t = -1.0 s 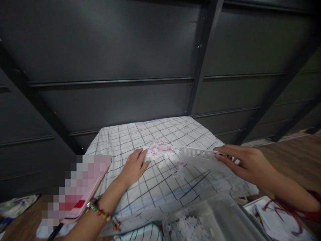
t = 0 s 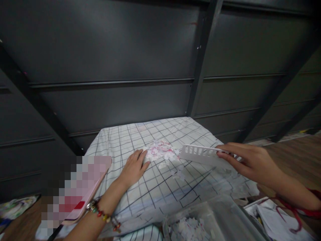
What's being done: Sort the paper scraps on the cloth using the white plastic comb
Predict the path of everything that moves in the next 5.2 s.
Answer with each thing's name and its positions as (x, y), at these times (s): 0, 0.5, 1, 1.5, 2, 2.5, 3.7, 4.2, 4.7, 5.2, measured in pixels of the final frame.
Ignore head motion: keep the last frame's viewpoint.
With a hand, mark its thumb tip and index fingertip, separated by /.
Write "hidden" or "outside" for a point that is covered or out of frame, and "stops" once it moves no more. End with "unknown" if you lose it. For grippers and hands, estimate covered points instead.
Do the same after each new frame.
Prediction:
white plastic comb: (210, 156) (207, 161) (206, 161) (209, 165) (202, 156) (210, 179) (198, 161) (200, 163) (205, 162) (204, 162)
right hand: (220, 152)/(214, 153) (217, 157)/(212, 159) (218, 156)/(212, 159) (220, 158)/(212, 161) (213, 153)/(209, 154) (225, 178)/(215, 174) (211, 159)/(203, 160) (212, 159)/(205, 162) (216, 160)/(208, 161) (216, 158)/(211, 162)

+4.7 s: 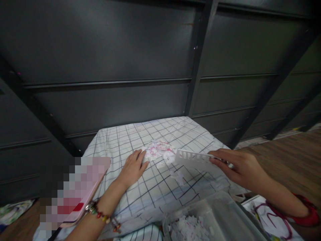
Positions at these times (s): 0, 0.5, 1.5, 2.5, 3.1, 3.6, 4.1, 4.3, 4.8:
white plastic comb: (203, 161) (202, 161) (199, 162) (195, 167) (195, 161) (197, 156) (198, 159) (193, 159) (179, 158)
right hand: (213, 158)/(206, 159) (213, 157)/(208, 160) (210, 158)/(206, 162) (207, 163)/(200, 165) (207, 158)/(200, 158) (208, 156)/(202, 155) (209, 155)/(202, 156) (207, 154)/(200, 156) (189, 153)/(185, 156)

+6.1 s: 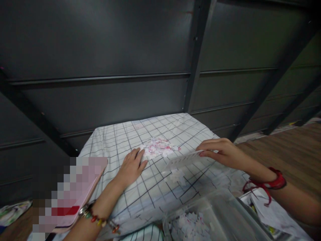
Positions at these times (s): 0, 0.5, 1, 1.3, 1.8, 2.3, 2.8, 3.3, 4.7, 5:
white plastic comb: (188, 160) (192, 157) (192, 167) (191, 170) (202, 165) (194, 148) (179, 139) (167, 125) (205, 140) (207, 139)
small bunch of white paper scraps: (177, 175) (179, 176) (181, 184) (184, 186) hidden hidden hidden hidden hidden hidden
left hand: (146, 160)/(144, 151) (146, 160)/(144, 151) (145, 160)/(144, 151) (146, 160)/(144, 151) (146, 160)/(144, 151) (145, 160)/(144, 151) (145, 161)/(143, 150) (136, 153)/(132, 140) (153, 170)/(163, 163) (153, 168)/(162, 164)
right hand: (199, 152)/(195, 155) (203, 152)/(199, 154) (204, 157)/(200, 160) (202, 161)/(197, 163) (219, 155)/(215, 158) (206, 144)/(200, 145) (191, 133)/(184, 134) (173, 118)/(172, 116) (212, 134)/(211, 134) (214, 133)/(213, 134)

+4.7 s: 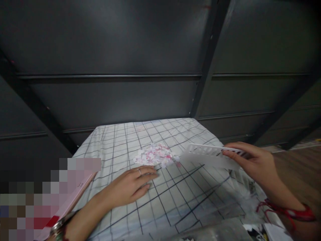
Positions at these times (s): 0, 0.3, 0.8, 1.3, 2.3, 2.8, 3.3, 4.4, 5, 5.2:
white plastic comb: (213, 156) (216, 155) (217, 154) (212, 151) (221, 156) (222, 158) (228, 165) (242, 194) (244, 193) (228, 166)
left hand: (147, 184)/(159, 178) (147, 182)/(159, 178) (147, 182)/(158, 179) (146, 182)/(157, 180) (146, 182)/(155, 182) (147, 182)/(155, 182) (146, 182)/(155, 182) stops
right hand: (224, 151)/(223, 149) (227, 150)/(225, 149) (227, 146)/(226, 145) (220, 145)/(219, 143) (228, 146)/(227, 144) (230, 150)/(228, 149) (241, 157)/(239, 155) (262, 186)/(256, 182) (262, 182)/(257, 178) (244, 158)/(241, 155)

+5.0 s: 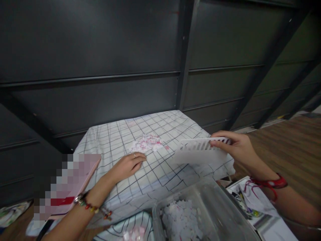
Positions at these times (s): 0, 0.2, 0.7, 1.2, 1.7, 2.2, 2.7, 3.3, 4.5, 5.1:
white plastic comb: (202, 151) (195, 138) (186, 133) (185, 131) (183, 135) (184, 137) (179, 139) (187, 139) (165, 164) (167, 173)
left hand: (141, 162)/(147, 162) (141, 162)/(147, 163) (140, 162)/(147, 163) (140, 162)/(147, 163) (140, 162)/(147, 162) (139, 162)/(146, 163) (139, 163)/(146, 164) (139, 164)/(145, 164) (118, 196)/(126, 178) (108, 206)/(114, 182)
right hand: (208, 141)/(210, 141) (203, 130)/(203, 130) (192, 127)/(191, 127) (191, 125)/(191, 124) (188, 129)/(188, 129) (190, 131)/(190, 132) (186, 134)/(186, 134) (195, 135)/(194, 135) (177, 159)/(175, 159) (176, 180)/(171, 174)

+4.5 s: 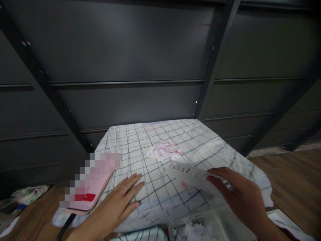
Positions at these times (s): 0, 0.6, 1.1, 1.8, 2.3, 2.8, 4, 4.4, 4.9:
white plastic comb: (196, 179) (202, 190) (164, 231) (189, 200) (187, 208) (184, 197) (203, 154) (204, 154) (207, 159)
left hand: (137, 202)/(146, 184) (127, 210)/(134, 186) (119, 202)/(130, 180) (134, 194)/(139, 176) (140, 200)/(143, 185) (138, 215)/(145, 198) (154, 173)/(152, 162) stops
right hand: (212, 175)/(209, 175) (214, 202)/(207, 192) (183, 240)/(178, 237) (203, 196)/(203, 193) (202, 204)/(201, 199) (198, 186)/(198, 184) (214, 150)/(213, 150) (215, 150)/(213, 150) (220, 154)/(218, 155)

